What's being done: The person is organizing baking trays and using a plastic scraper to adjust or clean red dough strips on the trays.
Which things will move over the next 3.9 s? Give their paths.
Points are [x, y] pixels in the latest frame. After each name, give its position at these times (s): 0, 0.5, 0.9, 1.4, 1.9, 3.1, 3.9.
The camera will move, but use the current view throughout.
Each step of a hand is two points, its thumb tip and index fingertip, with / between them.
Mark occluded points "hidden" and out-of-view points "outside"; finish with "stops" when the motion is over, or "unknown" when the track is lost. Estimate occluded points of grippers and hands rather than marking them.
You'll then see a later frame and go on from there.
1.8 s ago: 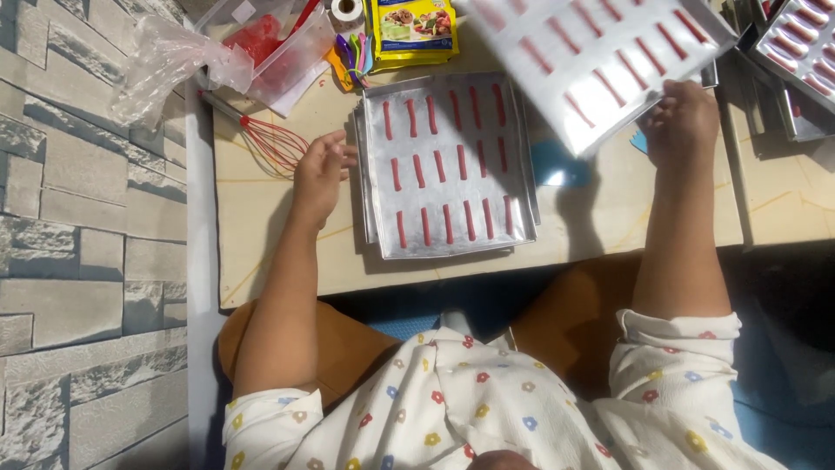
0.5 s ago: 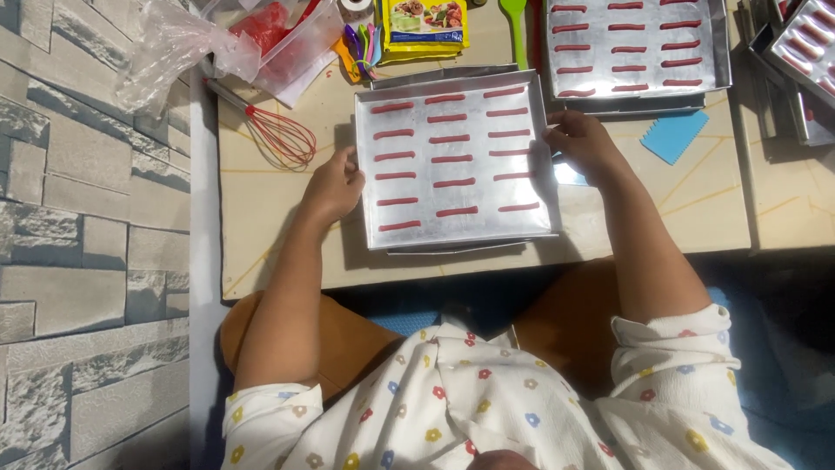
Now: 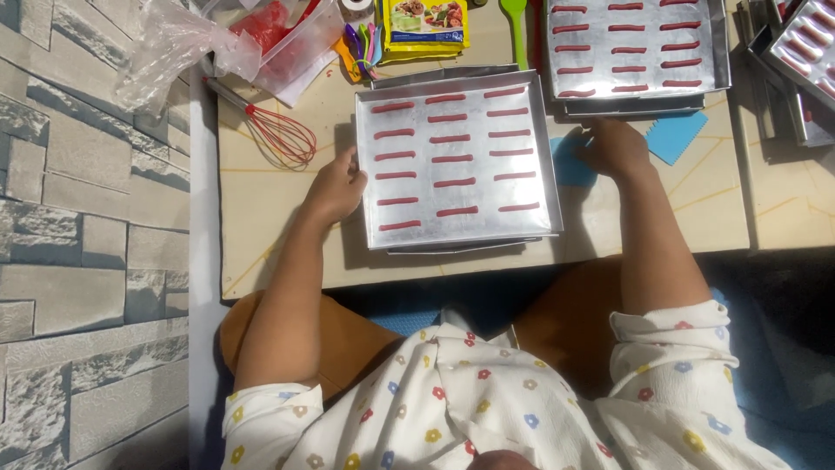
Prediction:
rounded blue plastic scraper: [571, 161] [570, 159] [571, 161] [592, 132] [507, 133] [507, 120] [505, 106]
left hand: [363, 175]/[354, 152] [364, 176]/[353, 152] [364, 177]/[353, 153] [361, 172]/[353, 143] [364, 174]/[353, 138] stops
right hand: [578, 148]/[583, 128] [563, 183]/[568, 135] [566, 182]/[578, 136] [621, 132]/[615, 107] [535, 127]/[529, 116] [543, 114]/[530, 113] [537, 105]/[531, 95]

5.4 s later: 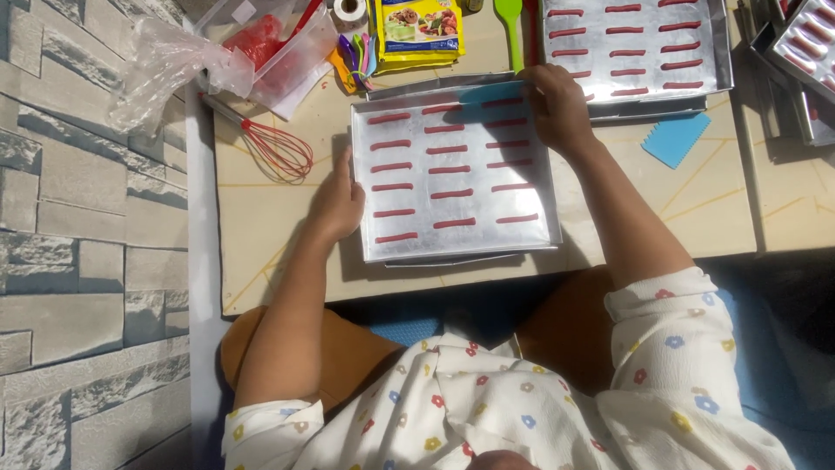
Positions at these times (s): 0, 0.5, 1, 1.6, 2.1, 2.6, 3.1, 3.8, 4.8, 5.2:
rounded blue plastic scraper: [494, 94] [494, 83] [458, 166] [448, 175] [465, 177] [496, 177] [491, 176] [460, 215] [499, 205] [504, 129]
right hand: [530, 87]/[519, 81] [530, 82]/[525, 71] [492, 159]/[482, 155] [482, 164]/[472, 166] [497, 168]/[489, 169] [533, 174]/[522, 170] [523, 175]/[515, 171] [490, 214]/[487, 214] [531, 197]/[534, 206] [536, 130]/[529, 128]

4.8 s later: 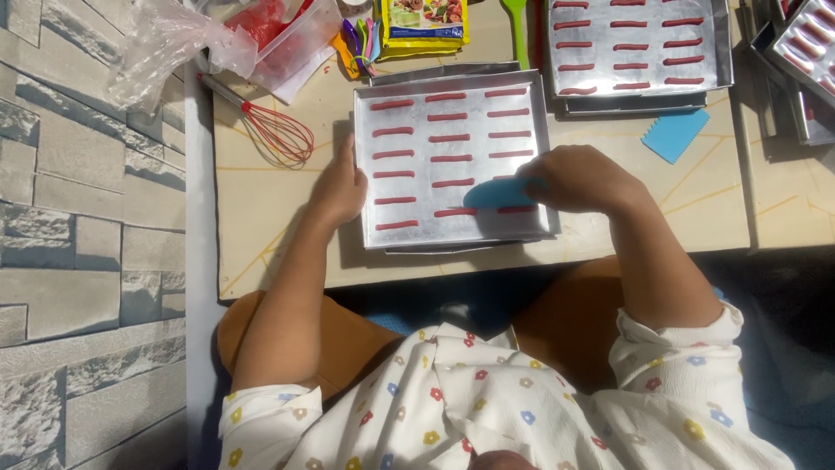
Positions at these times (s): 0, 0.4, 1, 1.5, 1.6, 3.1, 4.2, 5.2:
rounded blue plastic scraper: [500, 193] [507, 117] [494, 126] [499, 106] [500, 106] [547, 96] [537, 96] [500, 108]
right hand: [532, 185]/[535, 194] [539, 118]/[533, 117] [524, 119]/[518, 127] [531, 94]/[528, 98] [529, 95]/[525, 95] [554, 109]/[563, 80] [542, 113]/[546, 94] [505, 120]/[517, 89]

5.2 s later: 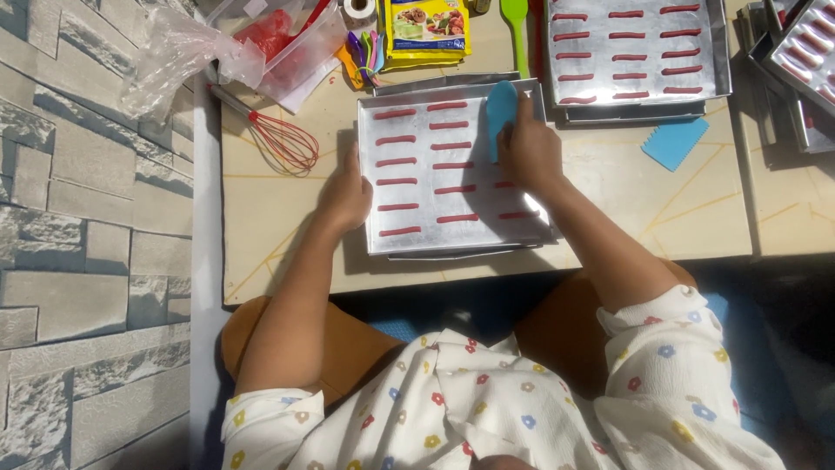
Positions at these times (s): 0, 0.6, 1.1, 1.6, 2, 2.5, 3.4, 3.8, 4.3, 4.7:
rounded blue plastic scraper: [501, 117] [542, 87] [534, 103] [537, 109] [533, 101] [577, 96] [540, 125] [569, 114] [553, 126] [554, 138]
right hand: [506, 130]/[517, 99] [551, 93]/[566, 66] [534, 126]/[539, 110] [541, 124]/[548, 106] [537, 124]/[540, 111] [579, 104]/[596, 88] [547, 139]/[553, 113] [580, 131]/[587, 102] [558, 146]/[558, 113] [575, 139]/[568, 126]

